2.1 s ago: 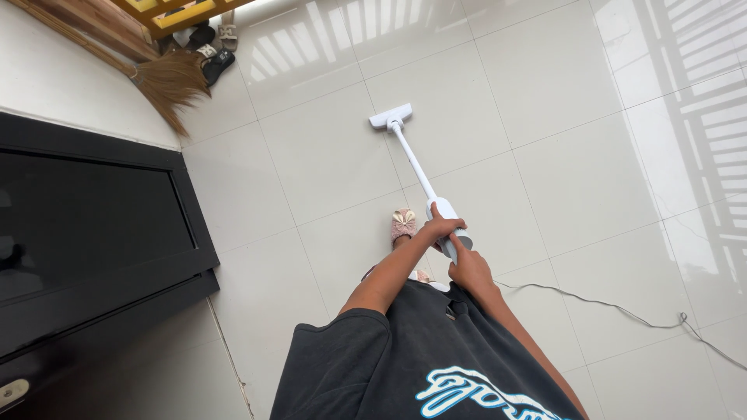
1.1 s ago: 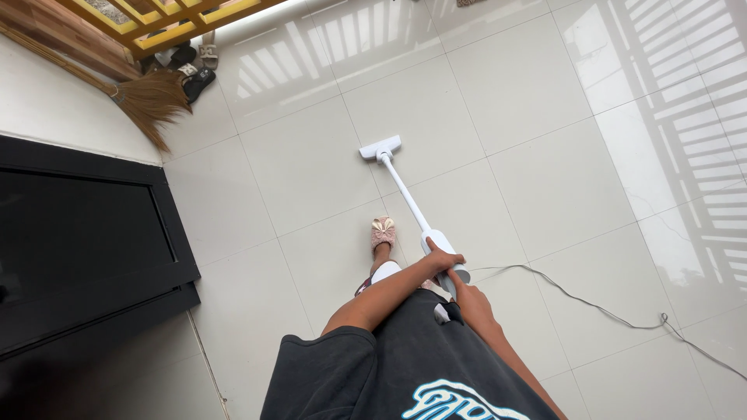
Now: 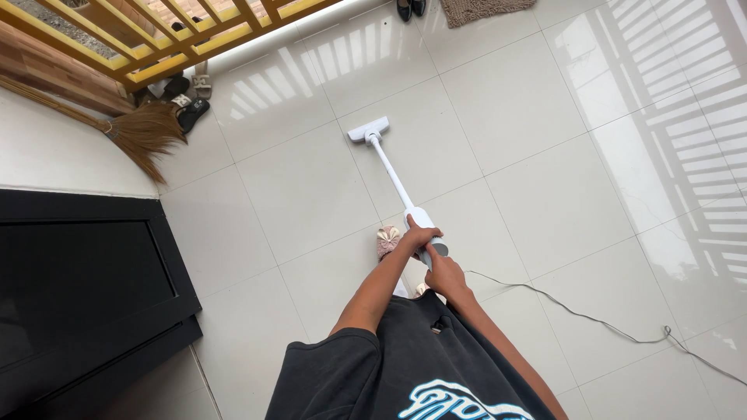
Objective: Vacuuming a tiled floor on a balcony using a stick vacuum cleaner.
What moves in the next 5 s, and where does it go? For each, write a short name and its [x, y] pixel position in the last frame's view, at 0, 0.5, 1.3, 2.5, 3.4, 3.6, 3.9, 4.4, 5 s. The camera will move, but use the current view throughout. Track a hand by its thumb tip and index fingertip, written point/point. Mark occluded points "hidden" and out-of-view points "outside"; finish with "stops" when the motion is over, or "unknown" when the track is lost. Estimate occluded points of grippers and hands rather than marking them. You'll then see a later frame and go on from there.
white corded stick vacuum cleaner: [403, 194] [394, 167] [464, 285] [429, 171] [493, 238] [476, 197] [455, 143] [460, 146] [527, 256]
left hand: [448, 238]/[408, 216] [440, 207]/[400, 188] [525, 335]/[470, 305] [481, 209]/[433, 187] [553, 290]/[496, 258] [533, 246]/[478, 216] [506, 183]/[459, 164] [513, 186]/[465, 167] [585, 302]/[530, 280]
right hand: [428, 271]/[426, 243] [419, 240]/[418, 215] [511, 386]/[503, 342] [459, 238]/[456, 214] [532, 328]/[526, 291] [510, 277]/[505, 247] [482, 217]/[480, 192] [489, 220]/[486, 194] [592, 352]/[576, 309]

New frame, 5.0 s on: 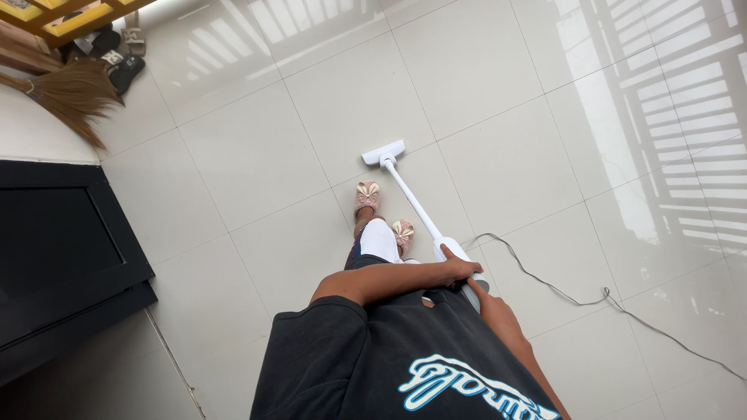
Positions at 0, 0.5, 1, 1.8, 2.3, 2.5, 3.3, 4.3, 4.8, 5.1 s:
white corded stick vacuum cleaner: [430, 224] [413, 163] [384, 74] [451, 198] [453, 197] [441, 149] [415, 78] [489, 201] [465, 105] [447, 59]
left hand: [482, 268]/[440, 247] [468, 213]/[419, 183] [432, 113]/[389, 97] [512, 243]/[459, 220] [507, 240]/[460, 221] [495, 198]/[443, 171] [464, 117]/[420, 102] [545, 253]/[492, 226] [514, 152]/[462, 130] [493, 102]/[448, 86]
right hand: [469, 316]/[465, 276] [443, 245]/[446, 214] [410, 153]/[411, 128] [492, 284]/[489, 252] [493, 283]/[491, 249] [471, 231]/[472, 201] [440, 153]/[439, 129] [538, 287]/[532, 253] [491, 181]/[490, 153] [472, 132]/[470, 108]

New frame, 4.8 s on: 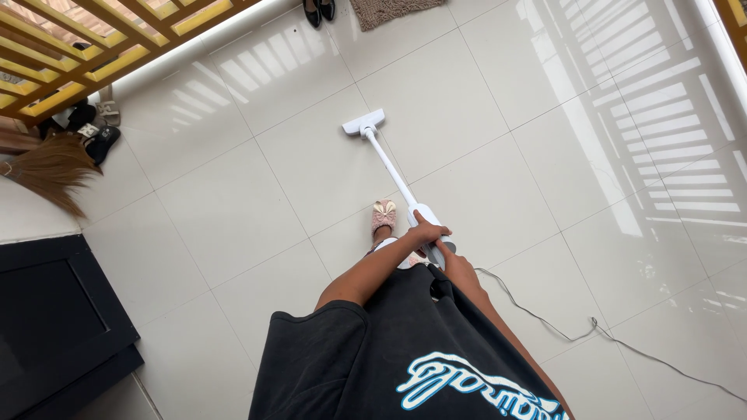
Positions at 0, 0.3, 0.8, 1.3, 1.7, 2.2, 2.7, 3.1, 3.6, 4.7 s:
white corded stick vacuum cleaner: [406, 192] [388, 147] [420, 179] [486, 258] [477, 230] [428, 139] [446, 153] [503, 228] [504, 204] [494, 148]
left hand: [455, 237]/[408, 211] [435, 185]/[395, 166] [472, 219]/[425, 198] [548, 301]/[493, 275] [543, 274]/[483, 250] [480, 176]/[431, 160] [499, 191]/[455, 170] [564, 268]/[514, 246] [567, 241]/[514, 223] [557, 186]/[505, 164]
right hand: [434, 269]/[434, 238] [415, 218]/[414, 191] [455, 253]/[450, 224] [549, 347]/[534, 307] [527, 310]/[518, 277] [459, 212]/[457, 185] [480, 224]/[476, 198] [564, 310]/[554, 275] [561, 277]/[551, 249] [531, 221]/[524, 194]

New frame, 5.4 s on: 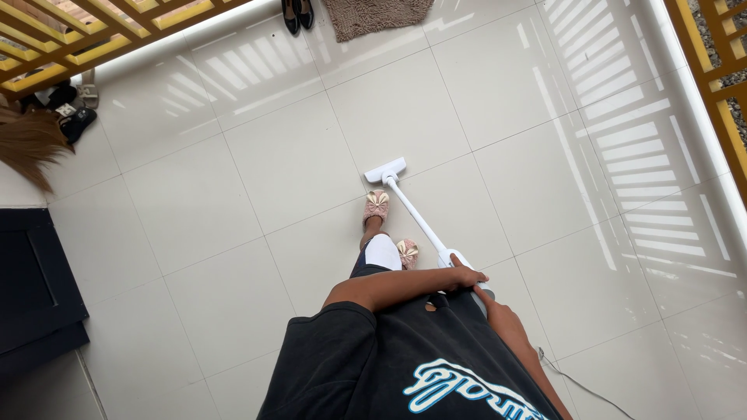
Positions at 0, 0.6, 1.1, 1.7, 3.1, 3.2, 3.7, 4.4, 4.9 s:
white corded stick vacuum cleaner: [433, 238] [382, 130] [382, 116] [446, 242] [421, 107] [430, 125] [484, 219] [453, 119] [440, 81]
left hand: [487, 278]/[448, 254] [426, 169]/[391, 149] [430, 153]/[386, 137] [500, 292]/[455, 265] [474, 139]/[422, 126] [488, 162]/[431, 145] [542, 264]/[488, 244] [512, 162]/[455, 145] [484, 117]/[438, 105]
right hand: [466, 319]/[473, 283] [405, 204]/[408, 179] [407, 190]/[408, 165] [478, 334]/[487, 295] [451, 178]/[448, 155] [464, 199]/[460, 174] [525, 308]/[530, 269] [483, 191]/[485, 171] [462, 152]/[461, 128]

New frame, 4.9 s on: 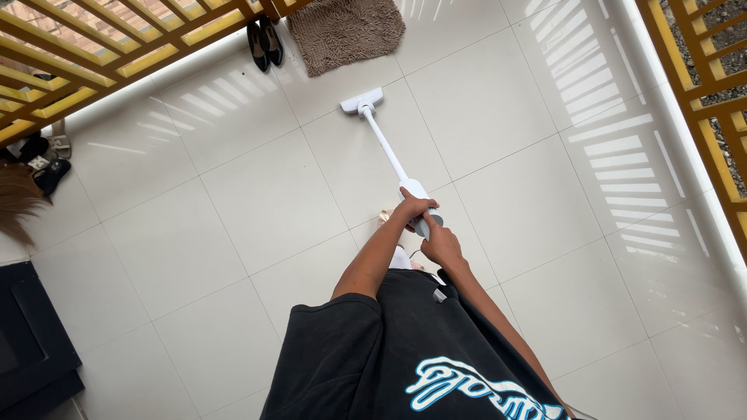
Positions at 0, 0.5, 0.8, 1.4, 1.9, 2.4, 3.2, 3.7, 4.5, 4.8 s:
white corded stick vacuum cleaner: [399, 169] [454, 275] [467, 308] [452, 230] [422, 154] [467, 213] [517, 258] [489, 178] [498, 151] [537, 221]
left hand: [444, 210]/[400, 189] [517, 335]/[458, 296] [523, 363]/[479, 322] [504, 274]/[461, 255] [467, 190]/[422, 175] [524, 259]/[470, 235] [570, 309]/[515, 277] [537, 222]/[487, 205] [561, 192]/[500, 173] [598, 266]/[536, 244]
right hand: [425, 242]/[424, 214] [492, 369]/[488, 332] [499, 416]/[511, 370] [489, 314]/[491, 279] [450, 222]/[449, 195] [505, 291]/[499, 261] [557, 353]/[563, 313] [537, 252]/[532, 223] [531, 226]/[525, 196] [594, 308]/[584, 272]

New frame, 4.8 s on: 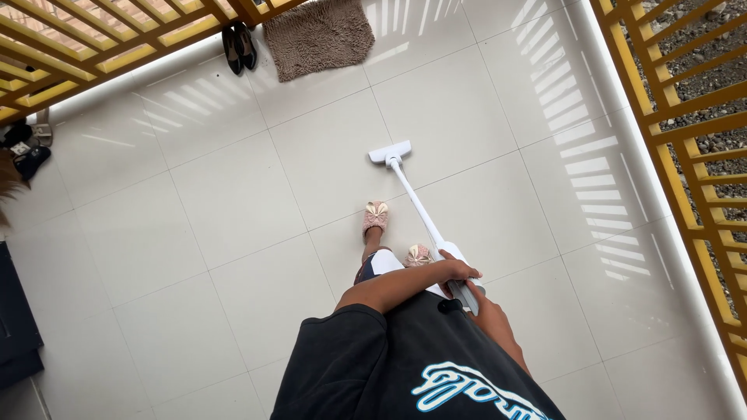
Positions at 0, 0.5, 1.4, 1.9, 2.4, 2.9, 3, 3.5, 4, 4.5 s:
white corded stick vacuum cleaner: [432, 229] [459, 260] [418, 130] [426, 136] [478, 231] [485, 231] [480, 216] [457, 125] [458, 109] [506, 212]
left hand: [485, 277]/[438, 252] [514, 314]/[472, 281] [464, 170]/[418, 151] [474, 175]/[428, 156] [530, 277]/[481, 256] [532, 284]/[487, 257] [528, 267]/[481, 244] [512, 166]/[458, 148] [514, 145]/[461, 129] [566, 256]/[511, 234]
right hand: [466, 316]/[466, 280] [488, 355]/[502, 315] [442, 205]/[443, 179] [450, 209]/[450, 183] [517, 321]/[518, 281] [515, 320]/[526, 286] [522, 296]/[519, 265] [482, 204]/[481, 177] [486, 183]/[485, 160] [549, 293]/[552, 264]

